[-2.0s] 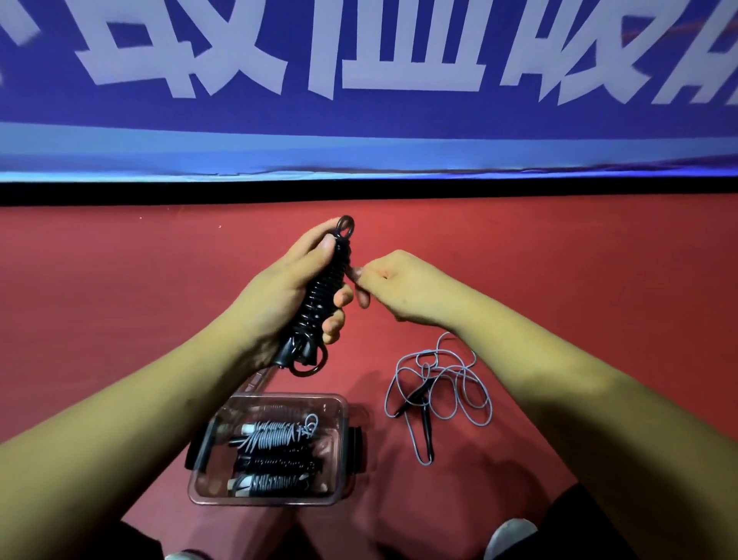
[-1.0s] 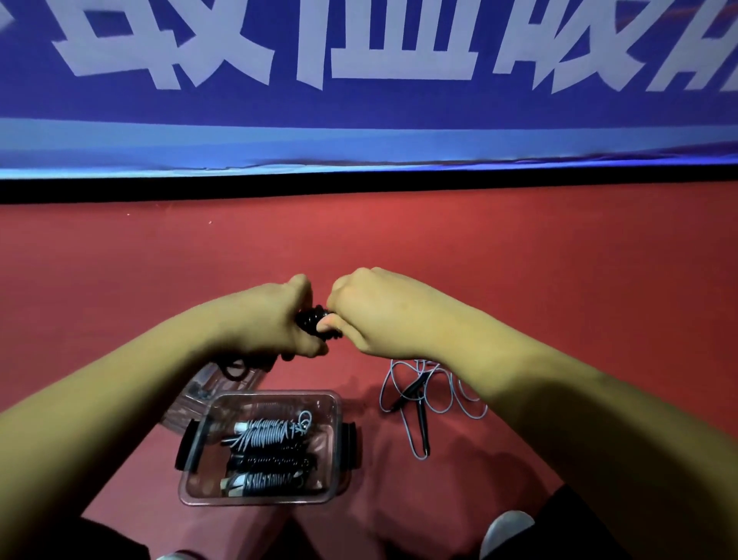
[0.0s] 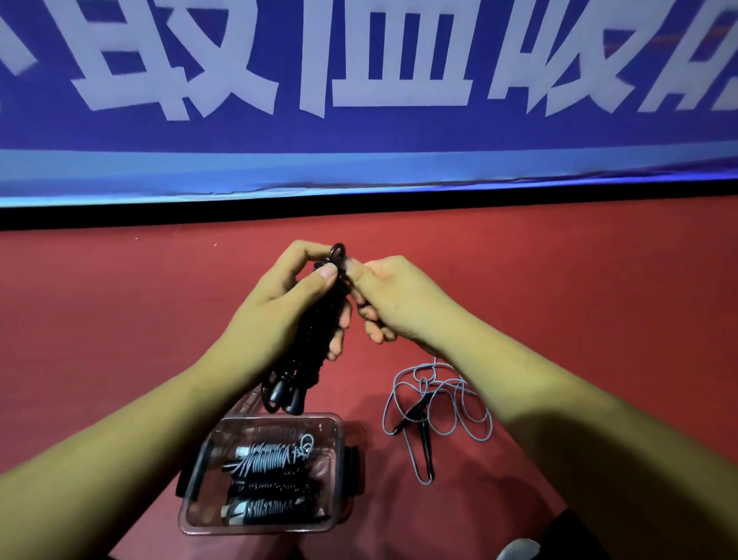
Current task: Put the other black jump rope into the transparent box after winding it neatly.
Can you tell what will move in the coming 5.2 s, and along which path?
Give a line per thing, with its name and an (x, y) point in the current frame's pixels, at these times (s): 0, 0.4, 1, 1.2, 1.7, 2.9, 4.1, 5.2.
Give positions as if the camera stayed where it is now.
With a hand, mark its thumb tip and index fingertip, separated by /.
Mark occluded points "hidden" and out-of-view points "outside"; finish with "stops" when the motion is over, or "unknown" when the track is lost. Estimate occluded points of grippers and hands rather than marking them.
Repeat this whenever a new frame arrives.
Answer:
black jump rope: (311, 329) (304, 333) (294, 322) (296, 321) (293, 325) (303, 344) (291, 377) (262, 464)
left hand: (336, 269)/(340, 266) (323, 260)/(333, 274) (314, 251)/(334, 256) (309, 249)/(328, 253) (306, 251)/(321, 263) (331, 274)/(342, 270) (318, 352)/(321, 344) (237, 463)/(235, 462)
right hand: (343, 257)/(360, 300) (342, 262)/(352, 279) (347, 249)/(337, 247) (345, 247)/(337, 245) (345, 262)/(326, 251) (341, 279)/(339, 272) (321, 290)/(326, 310) (288, 448)/(302, 447)

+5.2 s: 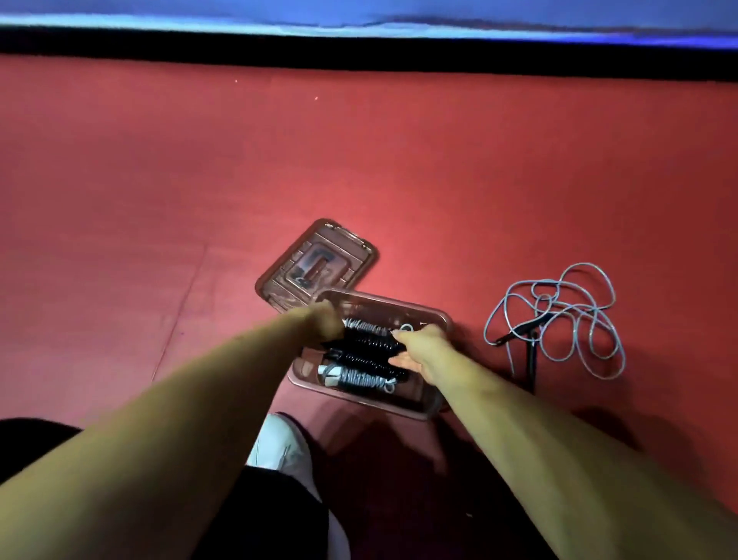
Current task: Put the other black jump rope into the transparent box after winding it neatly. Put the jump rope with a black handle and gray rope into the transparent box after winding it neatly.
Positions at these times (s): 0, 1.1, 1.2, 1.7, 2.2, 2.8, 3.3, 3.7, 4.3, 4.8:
gray jump rope with black handles: (544, 327) (544, 327) (540, 331) (559, 307) (629, 209) (641, 118) (636, 142) (584, 165) (522, 167) (576, 160)
left hand: (341, 338)/(337, 335) (523, 341)/(508, 330) (506, 343)/(498, 328) (524, 293)/(516, 298) (591, 157)/(589, 145) (675, 91)/(633, 138) (606, 34)/(589, 100) (633, 96)/(615, 177) (633, 137)/(621, 155) (688, 159)/(692, 193)
right hand: (392, 336)/(403, 337) (542, 345)/(556, 350) (529, 355)/(547, 360) (559, 325)/(569, 339) (641, 239)/(639, 236) (637, 138)/(625, 146) (664, 82)/(622, 144) (604, 102)/(568, 153) (672, 94)/(629, 112) (717, 27)/outside

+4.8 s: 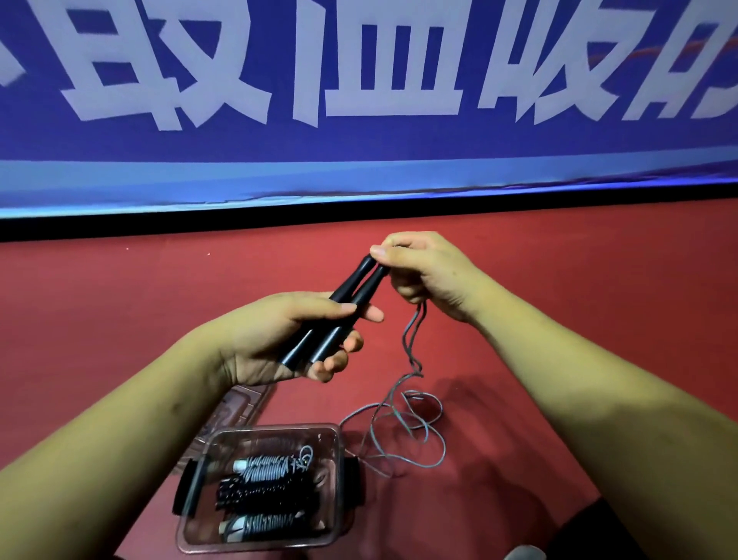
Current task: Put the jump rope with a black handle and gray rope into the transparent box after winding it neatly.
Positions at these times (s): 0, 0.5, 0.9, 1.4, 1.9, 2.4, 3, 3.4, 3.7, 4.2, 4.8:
gray jump rope with black handles: (338, 312) (330, 284) (253, 251) (264, 259) (235, 244) (306, 318) (315, 358) (341, 316) (263, 241) (206, 291) (353, 404)
left hand: (363, 315)/(386, 324) (353, 299)/(363, 303) (263, 229)/(276, 237) (268, 230)/(294, 230) (248, 240)/(243, 247) (330, 333)/(322, 334) (295, 378)/(295, 372) (342, 348)/(348, 327) (272, 266)/(269, 260) (207, 300)/(222, 271) (359, 435)/(325, 413)
right hand: (371, 250)/(391, 266) (383, 225)/(384, 260) (329, 305)/(319, 322) (293, 332)/(289, 362) (312, 329)/(315, 332) (391, 273)/(397, 283) (394, 275)/(398, 273) (386, 288)/(389, 299) (354, 312)/(351, 331) (280, 390)/(302, 404) (378, 266)/(376, 276)

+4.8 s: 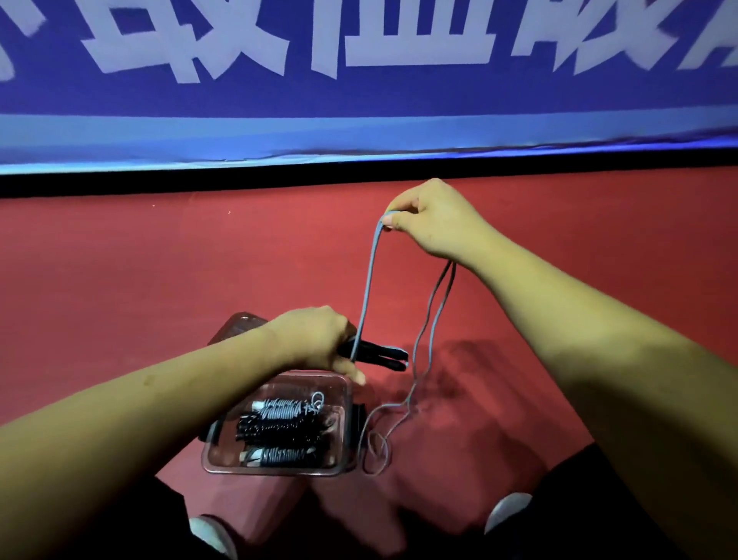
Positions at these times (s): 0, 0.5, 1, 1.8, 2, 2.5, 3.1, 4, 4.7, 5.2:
gray jump rope with black handles: (357, 350) (370, 291) (335, 238) (278, 229) (280, 228) (282, 236) (353, 330) (307, 222) (326, 277) (359, 282)
left hand: (362, 377)/(331, 357) (380, 312)/(369, 293) (335, 252)/(316, 251) (297, 259)/(282, 245) (295, 251)/(288, 244) (277, 264)/(277, 246) (355, 346)/(343, 335) (324, 243)/(307, 234) (329, 299)/(322, 282) (368, 301)/(358, 293)
right hand: (385, 216)/(383, 227) (412, 248)/(408, 251) (389, 290)/(384, 304) (368, 270)/(372, 291) (378, 265)/(383, 287) (376, 268)/(376, 286) (375, 244)/(387, 254) (351, 242)/(359, 268) (338, 249)/(352, 255) (356, 245)/(370, 253)

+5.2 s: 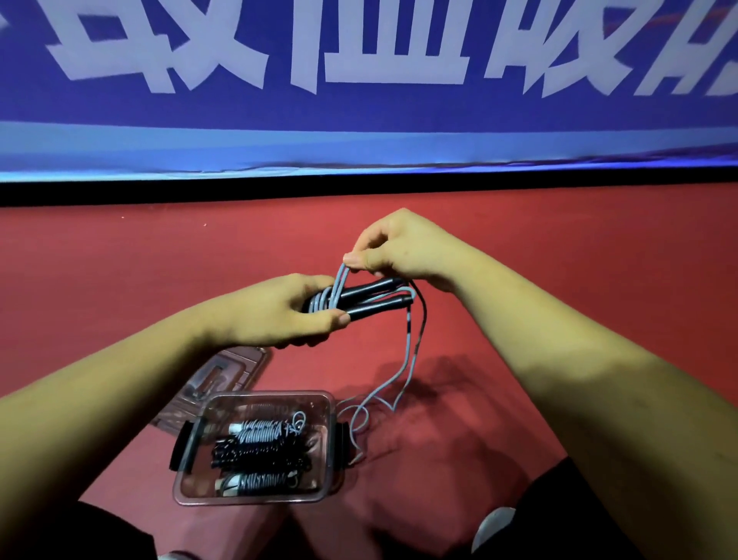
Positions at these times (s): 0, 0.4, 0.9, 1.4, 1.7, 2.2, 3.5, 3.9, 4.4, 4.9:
gray jump rope with black handles: (344, 300) (313, 239) (270, 255) (332, 320) (344, 313) (340, 278) (341, 342) (352, 321) (291, 238) (276, 240)
left hand: (354, 321)/(343, 312) (320, 247)/(327, 244) (276, 275)/(263, 255) (350, 335)/(330, 333) (357, 327)/(344, 327) (348, 285)/(350, 290) (351, 353)/(327, 344) (363, 337)/(360, 301) (314, 252)/(295, 241) (280, 257)/(263, 241)
right hand: (341, 262)/(355, 271) (336, 268)/(331, 282) (311, 285)/(328, 296) (334, 256)/(337, 266) (350, 258)/(353, 264) (366, 289)/(354, 296) (359, 265)/(377, 266) (369, 268)/(376, 271) (327, 258)/(336, 281) (317, 267)/(325, 266)

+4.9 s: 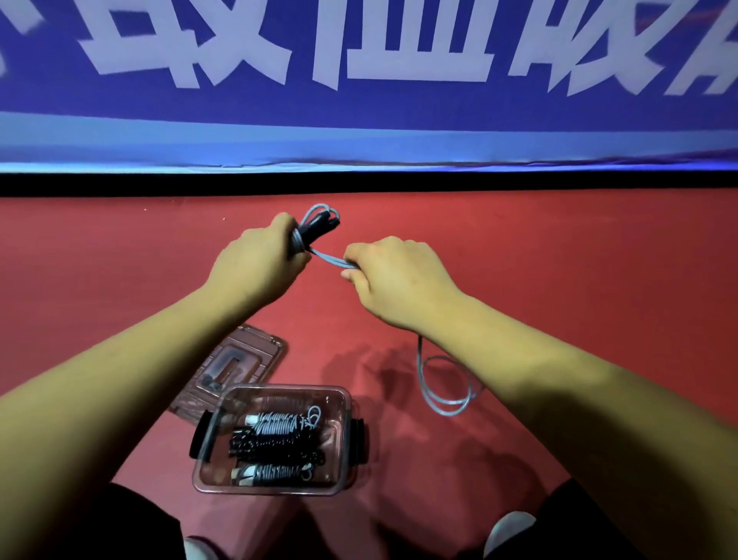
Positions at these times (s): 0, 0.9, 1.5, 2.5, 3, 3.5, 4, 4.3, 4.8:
gray jump rope with black handles: (303, 236) (361, 312) (328, 236) (318, 283) (366, 319) (328, 232) (249, 217) (251, 230) (293, 279)
left hand: (306, 253)/(289, 236) (379, 327)/(358, 331) (331, 220)/(345, 231) (317, 300)/(310, 292) (391, 337)/(358, 334) (342, 237)/(349, 235) (267, 210)/(258, 214) (263, 245)/(256, 224) (296, 290)/(297, 286)
right hand: (344, 263)/(351, 263) (372, 279)/(377, 286) (358, 230)/(362, 255) (352, 244)/(362, 262) (391, 233)/(398, 252) (378, 262)/(385, 285) (359, 290)/(362, 300) (339, 295)/(343, 310) (362, 240)/(368, 265)

